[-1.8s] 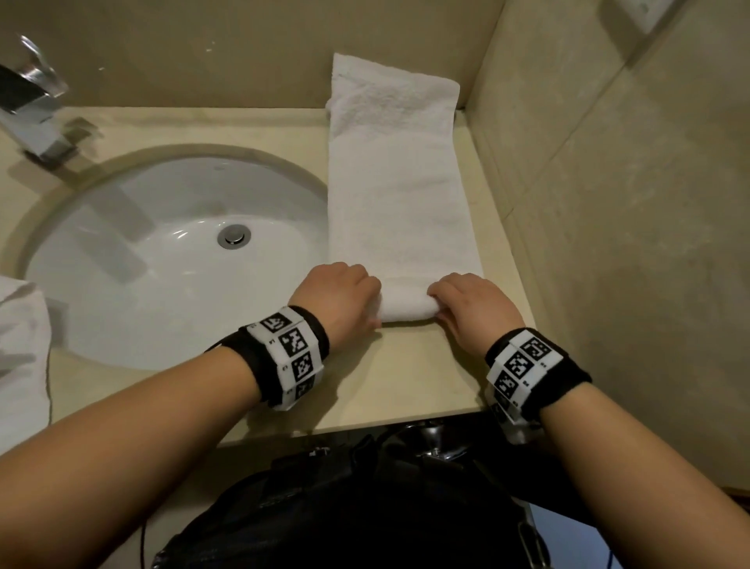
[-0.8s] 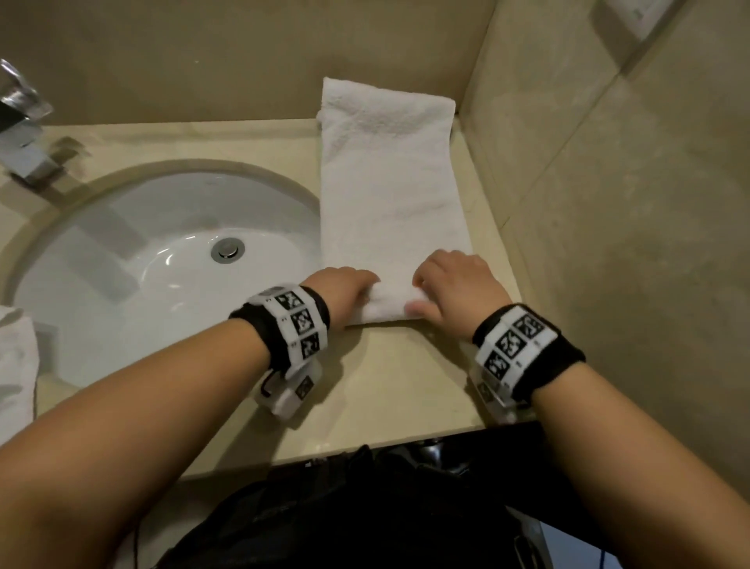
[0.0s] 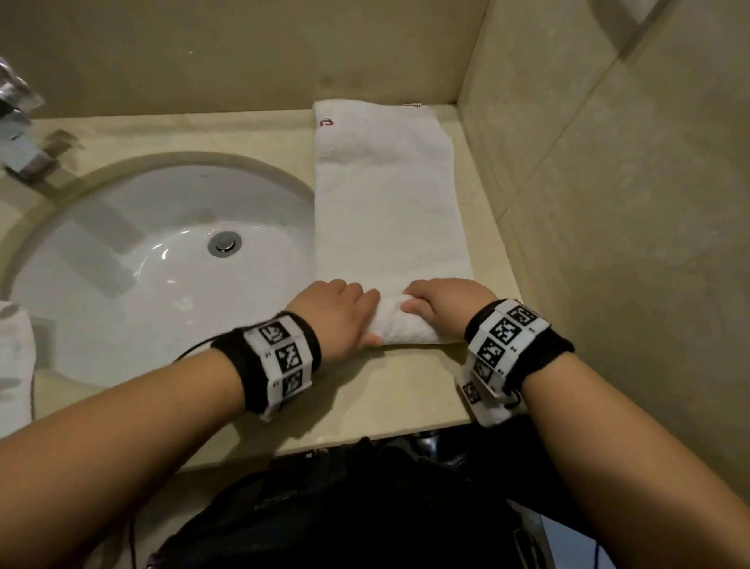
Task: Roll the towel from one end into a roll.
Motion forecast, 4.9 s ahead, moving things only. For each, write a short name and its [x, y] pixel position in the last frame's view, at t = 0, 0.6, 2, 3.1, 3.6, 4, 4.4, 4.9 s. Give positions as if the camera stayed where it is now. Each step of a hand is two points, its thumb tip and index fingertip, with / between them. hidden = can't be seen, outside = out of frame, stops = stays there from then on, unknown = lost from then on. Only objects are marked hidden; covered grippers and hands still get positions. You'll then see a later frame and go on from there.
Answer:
white towel with red logo: [387, 225] [387, 231] [401, 255] [385, 273] [388, 294] [389, 303] [392, 311] [380, 331]
left hand: [384, 333]/[372, 296] [380, 331]/[370, 296] [386, 339]/[373, 290] [380, 322]/[368, 288] [385, 328]/[376, 290] [370, 346]/[383, 279] [383, 341]/[383, 278] [362, 344]/[378, 289]
right hand: [400, 300]/[404, 299] [406, 309]/[405, 286] [392, 320]/[408, 304] [397, 332]/[408, 283] [399, 349]/[419, 290] [410, 329]/[418, 286] [400, 319]/[419, 299] [408, 373]/[416, 301]

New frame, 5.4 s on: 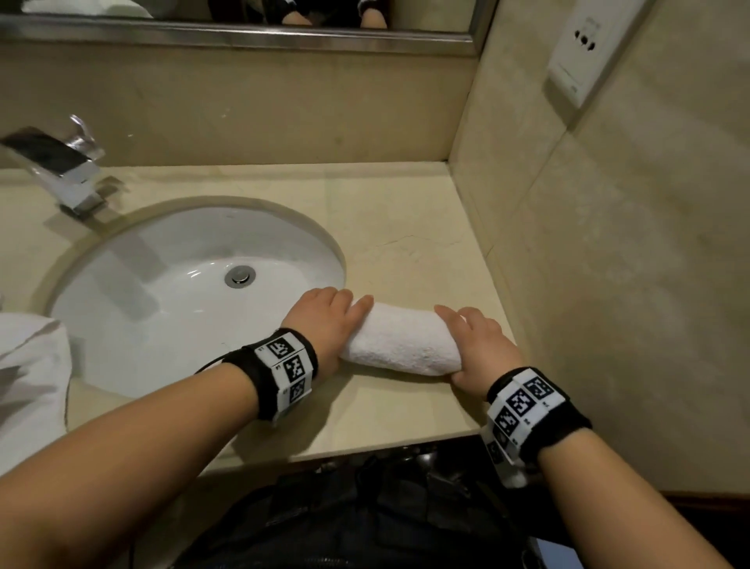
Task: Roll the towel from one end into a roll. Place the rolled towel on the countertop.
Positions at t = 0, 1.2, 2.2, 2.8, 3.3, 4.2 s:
white towel with red logo: [401, 339] [29, 221] [37, 194] [7, 170] stops
white towel with red flower logo: hidden outside outside outside outside [400, 382]
left hand: [342, 350]/[372, 290] outside outside outside outside [358, 336]/[346, 304]
right hand: [453, 371]/[437, 305] outside outside outside outside [456, 314]/[477, 308]

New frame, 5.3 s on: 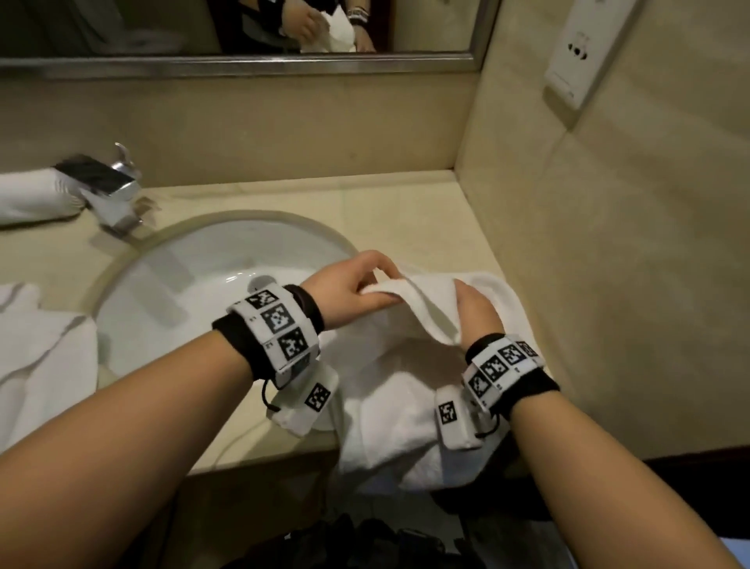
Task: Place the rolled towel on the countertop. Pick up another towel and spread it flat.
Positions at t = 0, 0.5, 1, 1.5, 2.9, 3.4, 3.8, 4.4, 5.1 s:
white towel with red flower logo: [410, 381] [430, 367] [392, 344] [382, 287] [378, 293] [377, 290] [373, 298] [375, 315] [380, 291]
left hand: [400, 293]/[397, 277] [462, 251]/[448, 249] [331, 207]/[338, 180] [290, 187]/[294, 185] [270, 199]/[278, 203] [265, 214]/[269, 221] [262, 216]/[259, 221] [335, 425]/[347, 399] [390, 388]/[381, 341]
right hand: [449, 295]/[441, 286] [449, 232]/[450, 238] [492, 300]/[498, 308] [456, 155]/[457, 161] [457, 212]/[454, 216] [466, 209]/[466, 217] [461, 211]/[468, 201] [378, 468]/[388, 433] [393, 400]/[413, 357]

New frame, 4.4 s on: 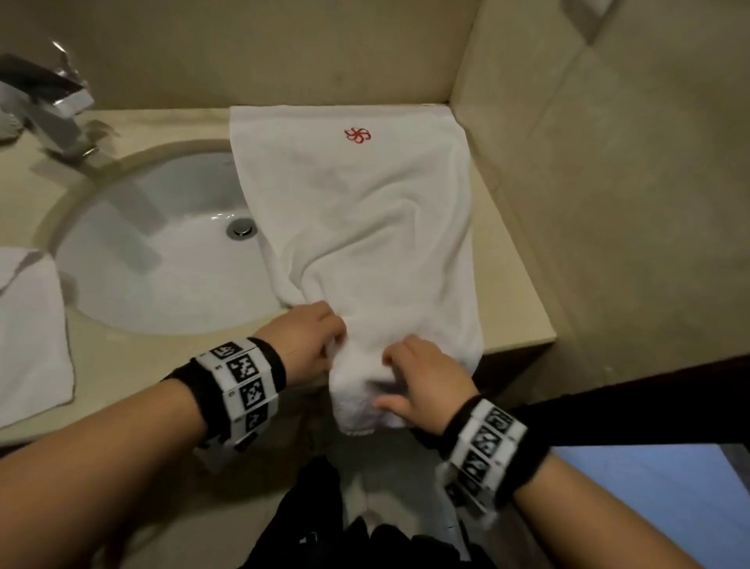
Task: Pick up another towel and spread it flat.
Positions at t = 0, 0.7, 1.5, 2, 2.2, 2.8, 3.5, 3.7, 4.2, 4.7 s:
white towel with red flower logo: [369, 252] [373, 227] [374, 199] [384, 194] [388, 197] [386, 273] [372, 266] [378, 267] [377, 272] [371, 274]
left hand: [333, 359]/[343, 335] [387, 322]/[376, 278] [453, 232]/[441, 220] [439, 232]/[425, 181] [367, 239]/[396, 202] [283, 421]/[277, 425] [236, 388]/[219, 369] [235, 369]/[228, 372] [216, 420]/[204, 425] [221, 216]/[216, 220]
right hand: [378, 398]/[386, 366] [393, 330]/[412, 290] [454, 185]/[454, 204] [463, 251]/[479, 197] [506, 245]/[498, 223] [528, 385]/[514, 387] [509, 309]/[504, 311] [532, 316]/[521, 317] [517, 312]/[520, 317] [466, 212]/[466, 214]

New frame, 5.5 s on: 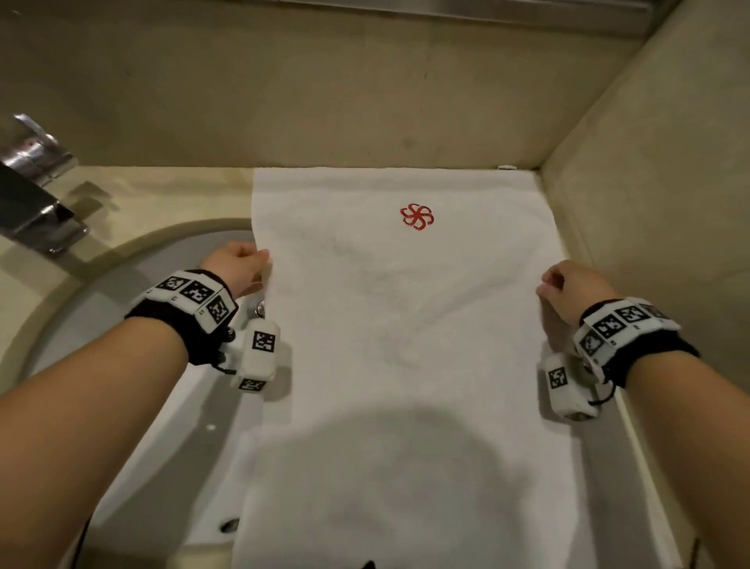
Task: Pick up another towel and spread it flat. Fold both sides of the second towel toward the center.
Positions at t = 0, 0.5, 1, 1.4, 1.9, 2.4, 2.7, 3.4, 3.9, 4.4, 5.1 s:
white towel with red flower logo: [410, 370] [429, 413] [430, 437] [426, 431] [420, 410] [421, 415] [425, 424] [426, 402] [478, 380] [447, 358] [456, 318]
left hand: [265, 252]/[267, 256] outside/[311, 551] outside outside/[316, 549] outside/[313, 550] outside/[344, 567] outside/[327, 543] [350, 451]/[358, 439] [556, 389]/[556, 383] [448, 310]/[458, 303] [329, 185]/[348, 185]
right hand: [542, 285]/[547, 283] [600, 525]/[603, 522] outside outside outside outside outside outside outside [520, 385]/[518, 367] [407, 249]/[418, 264]

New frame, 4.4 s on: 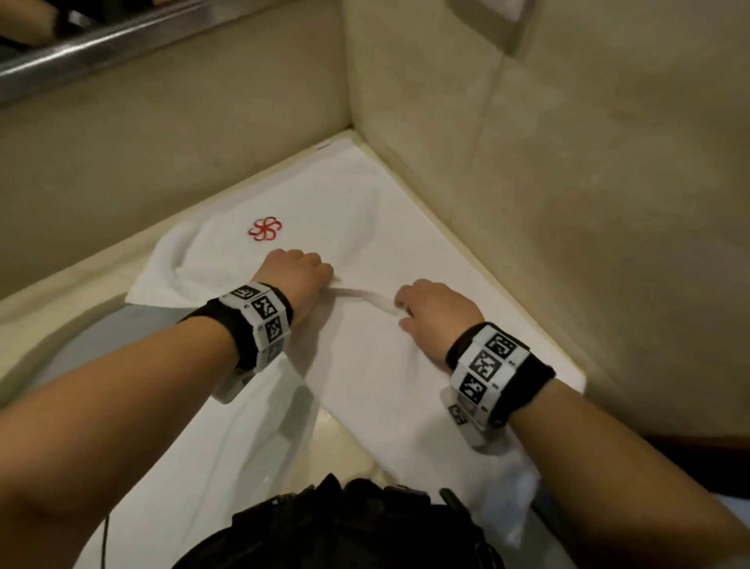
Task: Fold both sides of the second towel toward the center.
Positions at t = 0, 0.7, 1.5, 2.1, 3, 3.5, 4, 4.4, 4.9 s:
white towel with red flower logo: [357, 323] [325, 280] [377, 277] [353, 273] [357, 284] [359, 285] [379, 303] [390, 317] [391, 324]
left hand: [319, 285]/[330, 273] [153, 236]/[176, 227] [278, 203]/[260, 206] [246, 205]/[239, 214] [251, 213]/[241, 219] [273, 218]/[248, 226] [299, 263]/[292, 270] [317, 294]/[313, 296] [329, 317]/[328, 313]
right hand: [401, 312]/[398, 298] [248, 254]/[267, 261] [373, 190]/[364, 166] [353, 162]/[364, 167] [360, 165]/[378, 168] [377, 190]/[398, 201] [437, 242]/[416, 242] [432, 252]/[434, 251] [466, 301]/[446, 287]

